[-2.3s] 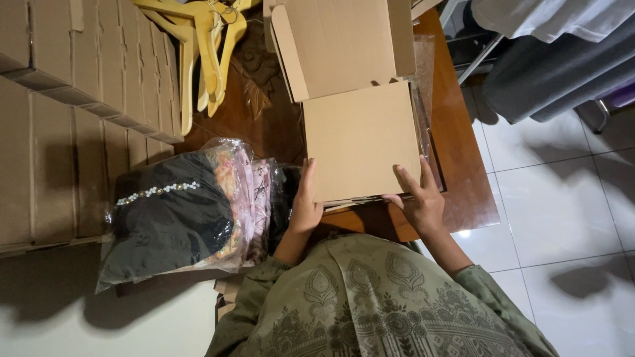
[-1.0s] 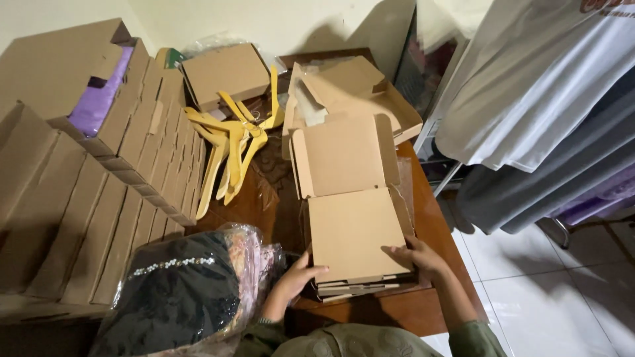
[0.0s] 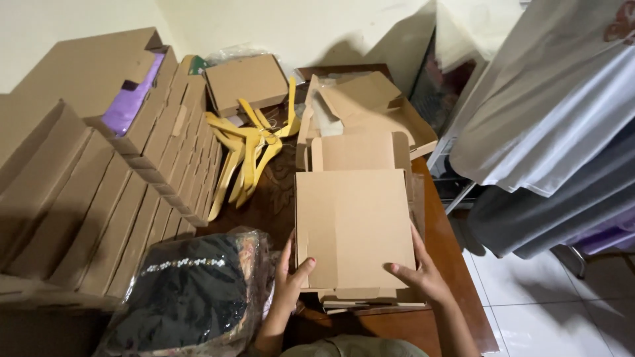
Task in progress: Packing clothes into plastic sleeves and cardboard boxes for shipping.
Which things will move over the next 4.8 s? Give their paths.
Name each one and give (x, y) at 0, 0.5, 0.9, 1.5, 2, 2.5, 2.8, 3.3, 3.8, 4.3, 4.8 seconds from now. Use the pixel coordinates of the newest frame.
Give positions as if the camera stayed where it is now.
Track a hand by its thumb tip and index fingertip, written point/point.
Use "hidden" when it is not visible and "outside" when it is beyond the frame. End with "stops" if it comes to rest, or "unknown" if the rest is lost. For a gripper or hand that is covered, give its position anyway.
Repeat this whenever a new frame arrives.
brown cardboard mailer box: (353, 229) (384, 235) (472, 224) (441, 193) (424, 183) (419, 198) stops
brown cardboard mailer box: (357, 152) (357, 152) (357, 152) (357, 152) (357, 152) (357, 152) (357, 152) (357, 152) (357, 152) (344, 230) (342, 231)
black beaded garment in plastic sleeve: (184, 295) (184, 295) (184, 295) (184, 295) (184, 295) (184, 295) (184, 295) (221, 292) (340, 276) (356, 272) (350, 272)
left hand: (315, 259)/(298, 231) (344, 261)/(326, 236) (422, 246)/(404, 220) (416, 286)/(390, 253) (397, 287)/(396, 268) (271, 319)/(266, 308) outside (199, 329)/(169, 327) (322, 329)/(309, 296) (333, 312)/(325, 283) (329, 307)/(325, 287)
right hand: (392, 261)/(407, 223) (418, 268)/(436, 231) (493, 269)/(511, 244) (463, 215)/(471, 193) (432, 228)/(432, 207) (354, 266)/(348, 264) (275, 258)/(271, 242) (255, 249)/(263, 244) (369, 245)/(366, 235) (360, 272)/(360, 245) (358, 270)/(359, 254)

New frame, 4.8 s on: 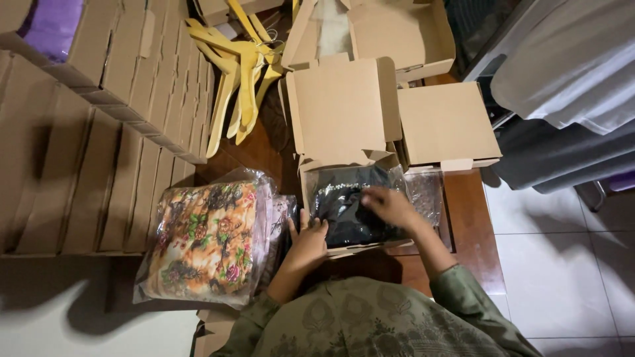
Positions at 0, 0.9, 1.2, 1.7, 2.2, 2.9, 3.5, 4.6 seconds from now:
brown cardboard mailer box: (349, 167) (356, 169) (356, 179) (364, 182) (358, 183) (360, 201) (365, 218) (384, 188)
black beaded garment in plastic sleeve: (352, 206) (357, 209) (352, 223) (357, 230) (355, 230) (356, 227) hidden hidden
left hand: (327, 239)/(324, 219) (327, 234)/(323, 216) (309, 215)/(288, 196) (297, 180)/(309, 182) (297, 176)/(300, 169) (294, 180)/(303, 168) (301, 185)/(302, 171) (333, 185)/(327, 168)
right hand: (362, 205)/(363, 187) (387, 159)/(386, 157) (393, 164)/(398, 161) (407, 175)/(405, 167) (412, 178)/(407, 173) (419, 181)/(410, 175) (404, 184)/(398, 171) (434, 188)/(440, 169)

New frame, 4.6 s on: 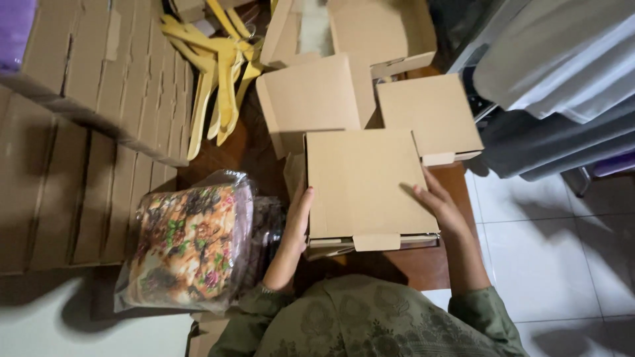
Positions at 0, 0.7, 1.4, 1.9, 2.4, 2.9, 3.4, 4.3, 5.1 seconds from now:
brown cardboard mailer box: (367, 186) (438, 104) (443, 106) (443, 108) (439, 107) (421, 117) stops
orange floral garment in plastic sleeve: (186, 246) (186, 246) (186, 246) (186, 246) (186, 246) (186, 246) (186, 246) (193, 267) (337, 224)
left hand: (312, 188)/(306, 170) (403, 151)/(389, 117) (403, 151)/(388, 122) (397, 152)/(387, 125) (408, 165)/(393, 129) (341, 270)/(344, 248) (119, 329)/(89, 331) (143, 318)/(132, 305) (312, 240)/(317, 235)
right hand: (415, 187)/(421, 166) (469, 141)/(467, 126) (455, 153)/(457, 135) (440, 161)/(436, 146) (449, 152)/(438, 136) (376, 195)/(375, 174) (231, 199)/(223, 183) (222, 235)/(219, 220) (343, 184)/(346, 173)

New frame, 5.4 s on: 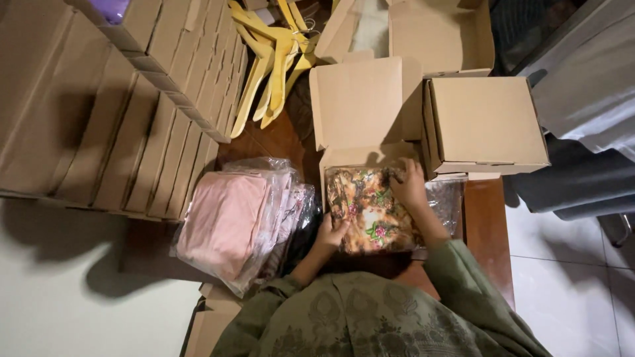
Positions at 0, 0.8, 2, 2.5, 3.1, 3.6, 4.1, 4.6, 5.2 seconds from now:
brown cardboard mailer box: (369, 161) (369, 161) (371, 158) (370, 169) (370, 172) (373, 195) (378, 193) stops
orange floral garment in plastic sleeve: (371, 209) (369, 202) (365, 204) (366, 213) (366, 212) (367, 217) (370, 222) hidden hidden
left hand: (347, 222)/(343, 214) (343, 212)/(338, 202) (339, 156)/(318, 145) (323, 158)/(322, 159) (312, 158)/(322, 154) (329, 175)/(329, 156) (336, 184)/(331, 160) (361, 240)/(336, 190) (362, 229)/(340, 194)
right hand: (390, 181)/(399, 162) (380, 247)/(386, 203) (405, 155)/(407, 154) (402, 162)/(411, 153) (404, 171)/(407, 162) (411, 182)/(416, 160) (413, 184)/(420, 158) (414, 251)/(419, 209) (392, 240)/(393, 214)

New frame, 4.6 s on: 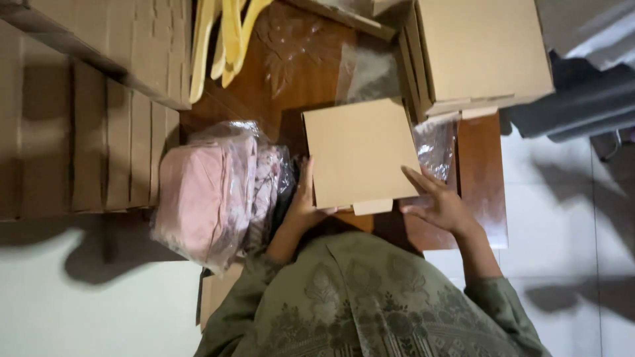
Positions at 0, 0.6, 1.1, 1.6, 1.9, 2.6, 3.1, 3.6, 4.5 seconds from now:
brown cardboard mailer box: (360, 156) (361, 150) (360, 147) (362, 147) (359, 152) (353, 159) (357, 158) (363, 160) (493, 36)
left hand: (346, 205)/(313, 155) (346, 193)/(318, 157) (345, 197)/(321, 159) (334, 194)/(327, 168) (335, 203)/(317, 160) (340, 207)/(319, 154) (338, 201)/(302, 160) (333, 201)/(311, 174) (467, 87)/(462, 51)
right hand: (401, 212)/(405, 167) (378, 201)/(377, 174) (379, 201)/(377, 174) (379, 201)/(377, 174) (388, 171)/(407, 148) (364, 158)/(388, 130) (406, 171)/(405, 169) (414, 185)/(428, 175) (529, 62)/(530, 67)

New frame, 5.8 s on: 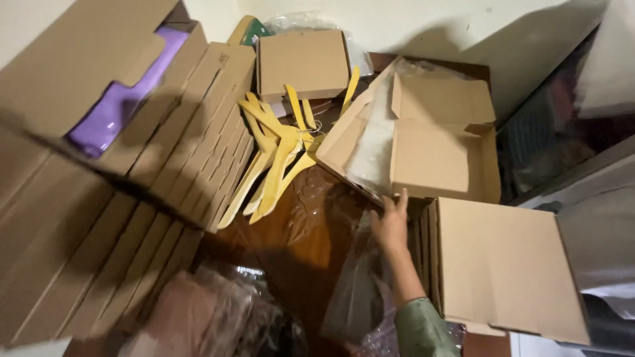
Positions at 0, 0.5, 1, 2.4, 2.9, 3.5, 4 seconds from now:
brown cardboard mailer box: (443, 144) (405, 122) (308, 218) (334, 267) stops
pink garment in plastic sleeve: (189, 317) (189, 317) (189, 317) (192, 321) (266, 322) (345, 306) (346, 306)
right hand: (372, 214)/(384, 196) (355, 194)/(354, 168) (287, 312)/(282, 303) (232, 308)/(232, 294) (313, 295)/(304, 292) (359, 290)/(373, 264) outside/(332, 341)

